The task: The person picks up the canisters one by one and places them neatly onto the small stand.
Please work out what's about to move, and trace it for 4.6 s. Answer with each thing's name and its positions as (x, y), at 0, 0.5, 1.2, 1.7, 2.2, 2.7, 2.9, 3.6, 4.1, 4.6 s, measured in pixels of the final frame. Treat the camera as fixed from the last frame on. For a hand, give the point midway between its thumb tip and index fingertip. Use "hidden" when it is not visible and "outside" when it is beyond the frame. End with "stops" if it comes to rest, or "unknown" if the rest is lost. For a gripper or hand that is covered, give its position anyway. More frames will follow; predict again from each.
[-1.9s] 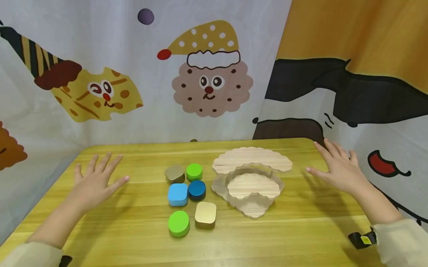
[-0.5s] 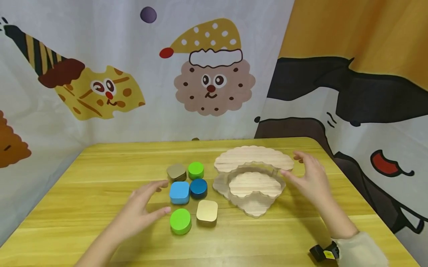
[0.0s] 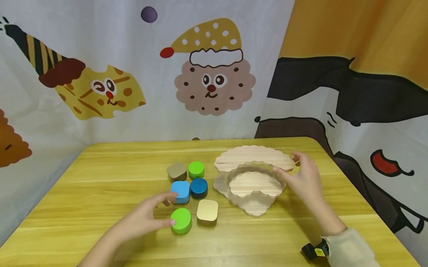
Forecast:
round green canister: (181, 220) (181, 220) (182, 221) (184, 221) (187, 205) (200, 191) (206, 186) (235, 172) (256, 160) (269, 154)
left hand: (178, 209) (184, 217) (186, 222) (188, 223) (190, 206) (204, 191) (210, 186) (241, 172) (262, 158) (274, 151)

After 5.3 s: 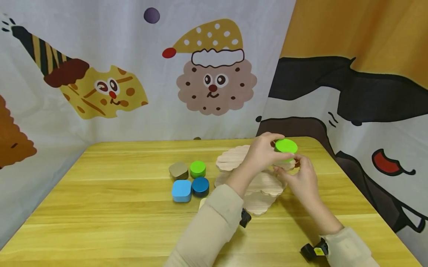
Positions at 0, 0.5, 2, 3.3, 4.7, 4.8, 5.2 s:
left hand: (291, 147) (295, 149) (279, 140) (226, 171) (209, 206) (209, 208) (211, 210)

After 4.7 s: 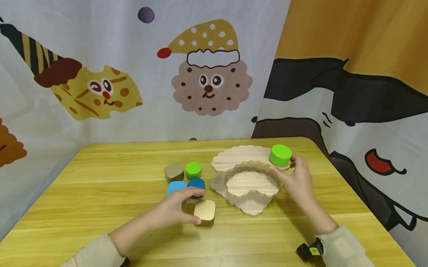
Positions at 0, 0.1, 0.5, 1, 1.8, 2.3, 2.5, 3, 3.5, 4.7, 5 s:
square gold canister: (205, 212) (205, 212) (205, 212) (205, 213) (202, 205) (205, 197) (209, 193) (220, 180) (233, 169) (256, 145) (256, 145)
left hand: (204, 208) (205, 209) (207, 211) (208, 212) (205, 205) (209, 197) (213, 193) (224, 179) (236, 168) (258, 142) (259, 142)

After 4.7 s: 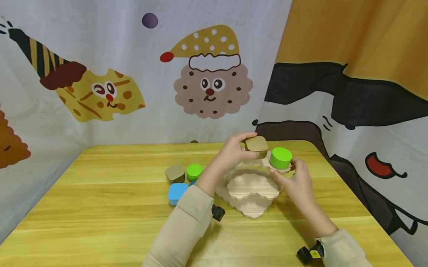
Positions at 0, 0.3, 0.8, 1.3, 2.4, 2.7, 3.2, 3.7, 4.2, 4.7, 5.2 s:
left hand: (259, 144) (260, 144) (261, 147) (259, 146) (223, 145) (207, 147) (187, 153) (176, 158) (175, 166) (177, 170) (177, 171)

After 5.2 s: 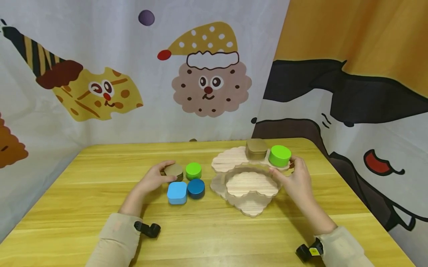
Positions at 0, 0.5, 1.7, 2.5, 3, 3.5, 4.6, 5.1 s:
square gold canister: (174, 173) (174, 167) (203, 150) (226, 149) (235, 148) (237, 150) stops
left hand: (176, 170) (175, 163) (207, 147) (229, 145) (238, 145) (240, 147) (226, 147) (206, 152)

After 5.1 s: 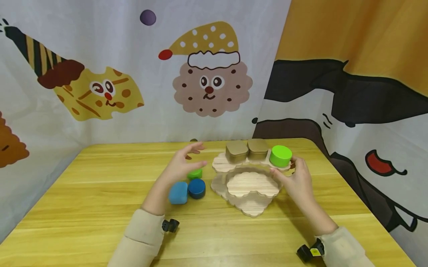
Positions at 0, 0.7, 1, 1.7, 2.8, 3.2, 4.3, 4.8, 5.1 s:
round green canister: (195, 174) (195, 174) (195, 174) (193, 171) (194, 162) (194, 158) (215, 152) (220, 158) (220, 159)
left hand: (207, 152) (192, 160) (192, 164) (195, 167) (195, 160) (196, 155) (218, 150) (223, 155) (222, 156)

